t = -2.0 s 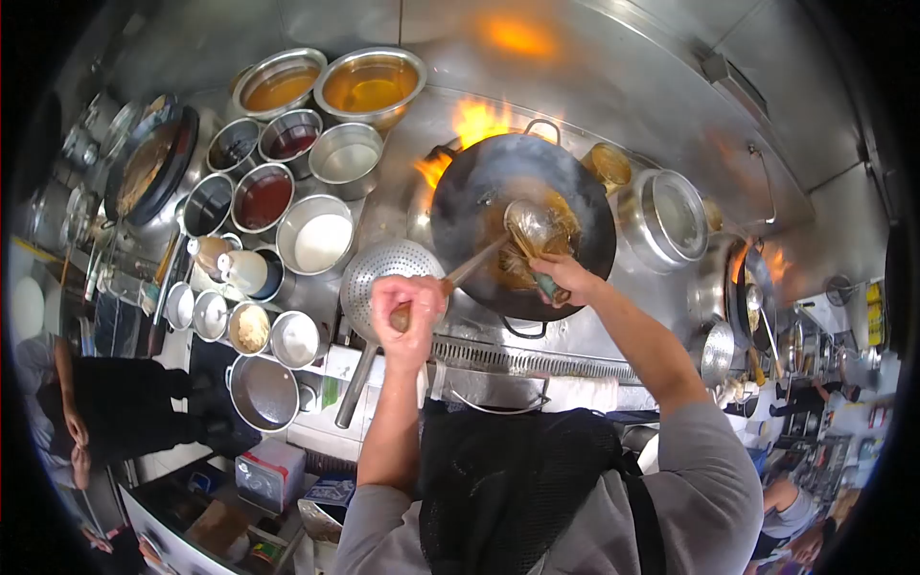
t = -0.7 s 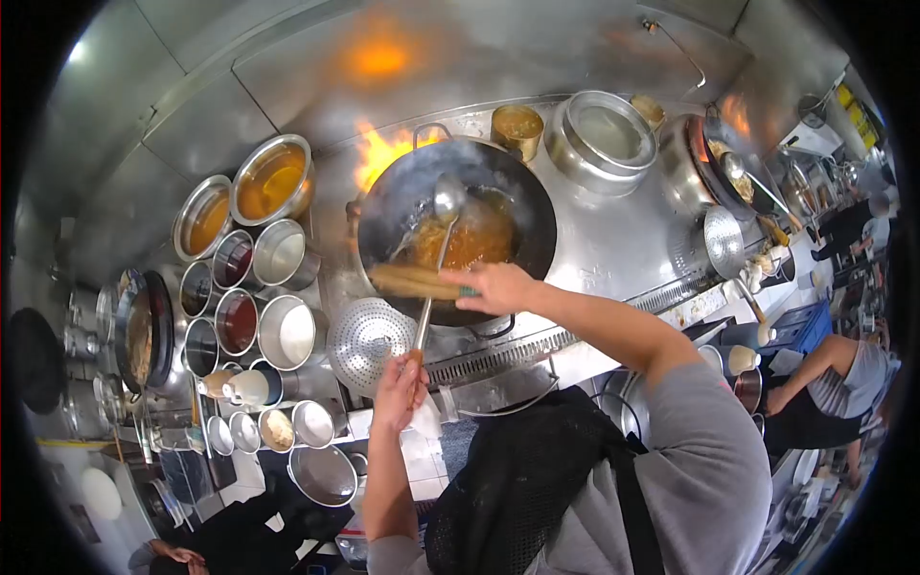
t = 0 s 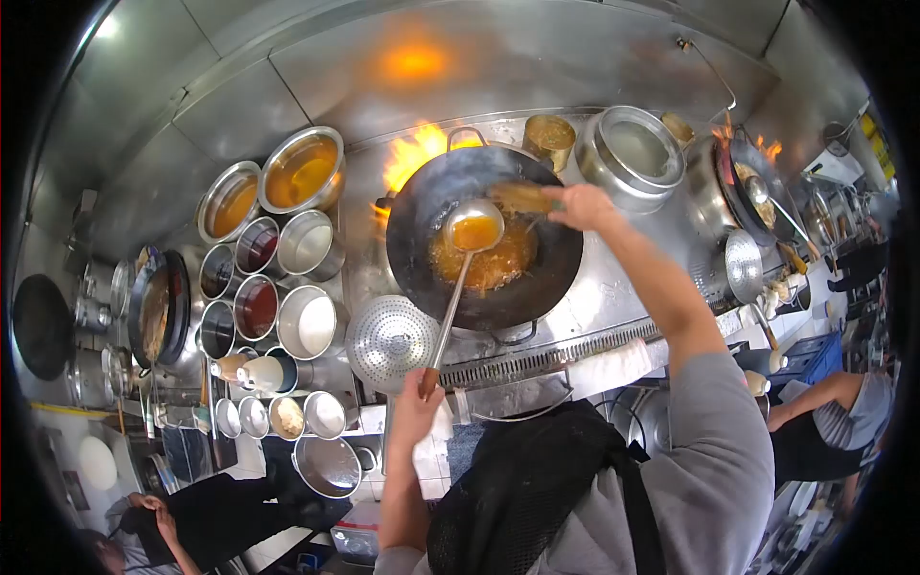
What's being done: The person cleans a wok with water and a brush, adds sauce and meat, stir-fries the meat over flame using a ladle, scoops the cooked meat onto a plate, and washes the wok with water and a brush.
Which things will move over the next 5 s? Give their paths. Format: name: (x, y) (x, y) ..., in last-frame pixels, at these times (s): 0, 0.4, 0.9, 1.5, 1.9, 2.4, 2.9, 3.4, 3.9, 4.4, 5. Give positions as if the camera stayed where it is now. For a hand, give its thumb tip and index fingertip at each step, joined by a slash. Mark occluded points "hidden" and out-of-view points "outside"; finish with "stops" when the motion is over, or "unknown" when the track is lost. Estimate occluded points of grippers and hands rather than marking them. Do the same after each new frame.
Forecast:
long metal ladle with wooden handle: (456, 295) (446, 273) (484, 295) (623, 368) (677, 338) (711, 312) (711, 333) (678, 310) stops
bamboo wok brush: (529, 198) (550, 210) (645, 102) (733, 237) (722, 329) (749, 346) (724, 317) (509, 244) (458, 230) (519, 294) (489, 261)
small white folded cloth: (443, 421) (443, 421) (443, 421) (443, 421) (443, 421) (443, 421) (443, 421) (437, 405) (504, 341) stops
left hand: (439, 389)/(422, 370) (444, 388)/(433, 370) (433, 392)/(422, 371) (560, 425)/(555, 406) (663, 383)/(660, 387) (694, 361)/(681, 361) (689, 377)/(683, 365) (438, 406)/(417, 396) (483, 337)/(490, 329) (503, 329)/(499, 329) (507, 331)/(500, 329)
right hand: (552, 217)/(547, 189) (579, 212)/(563, 183) (665, 168)/(651, 115) (730, 294)/(747, 265) (721, 368)/(733, 345) (743, 384)/(755, 364) (723, 357)/(729, 333) (530, 264)/(524, 244) (477, 250)/(479, 229) (551, 292)/(540, 279) (515, 276)/(508, 253)

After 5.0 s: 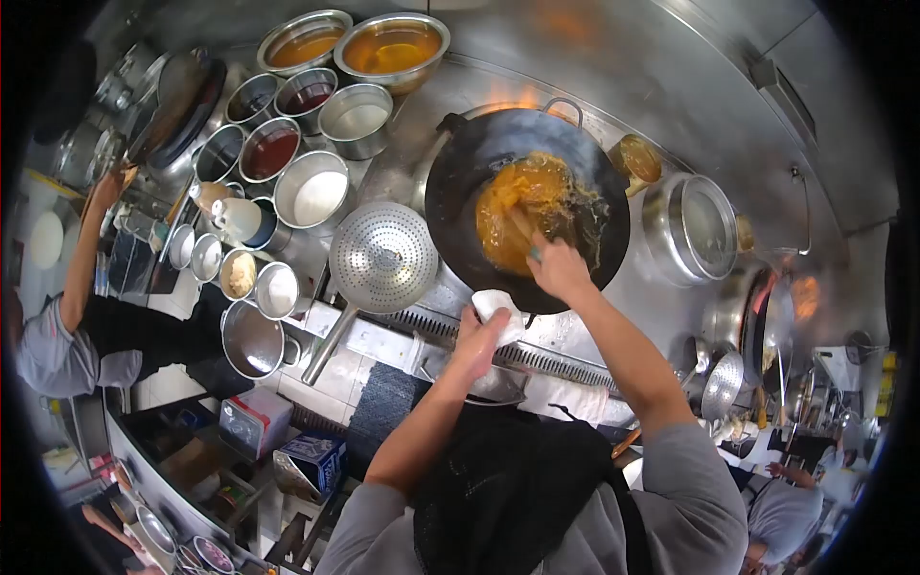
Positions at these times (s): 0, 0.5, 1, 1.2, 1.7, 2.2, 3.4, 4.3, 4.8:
bamboo wok brush: (526, 234) (494, 197) (531, 213) (550, 252) (480, 246) (531, 254) (497, 173) (589, 218) (550, 276)
right hand: (541, 263)/(548, 238) (501, 227)/(513, 215) (542, 250)/(547, 225) (574, 278)/(576, 250) (517, 284)/(515, 253) (559, 283)/(561, 252) (481, 194)/(479, 203) (589, 246)/(595, 219) (560, 305)/(565, 276)

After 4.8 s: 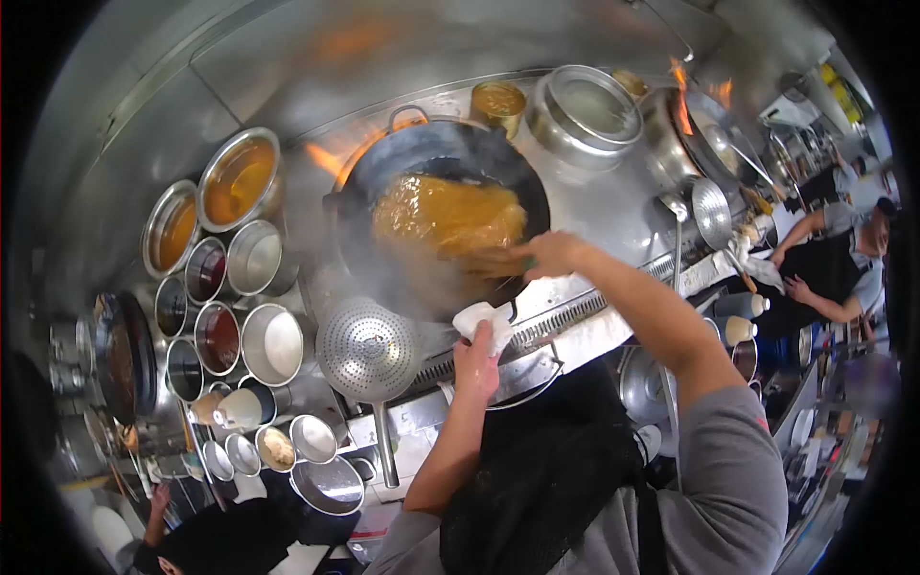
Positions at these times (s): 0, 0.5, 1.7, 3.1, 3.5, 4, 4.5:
black wok: (443, 220) (442, 220) (597, 176) (633, 228) stops
bamboo wok brush: (499, 262) (612, 304) (639, 223) (718, 277) (656, 297) (597, 316) (605, 330)
small white folded cloth: (483, 325) (483, 327) (587, 295) (641, 304) (611, 344) (509, 455) (592, 399)
left hand: (484, 321)/(483, 316) (488, 316)/(483, 307) (589, 308)/(582, 276) (644, 288)/(641, 292) (608, 328)/(593, 330) (509, 447)/(505, 435) (604, 386)/(597, 391)
right hand: (525, 278)/(511, 250) (611, 340)/(632, 310) (678, 219)/(654, 211) (727, 316)/(734, 297) (671, 351)/(678, 325) (595, 364)/(611, 344) (599, 535)/(598, 541)

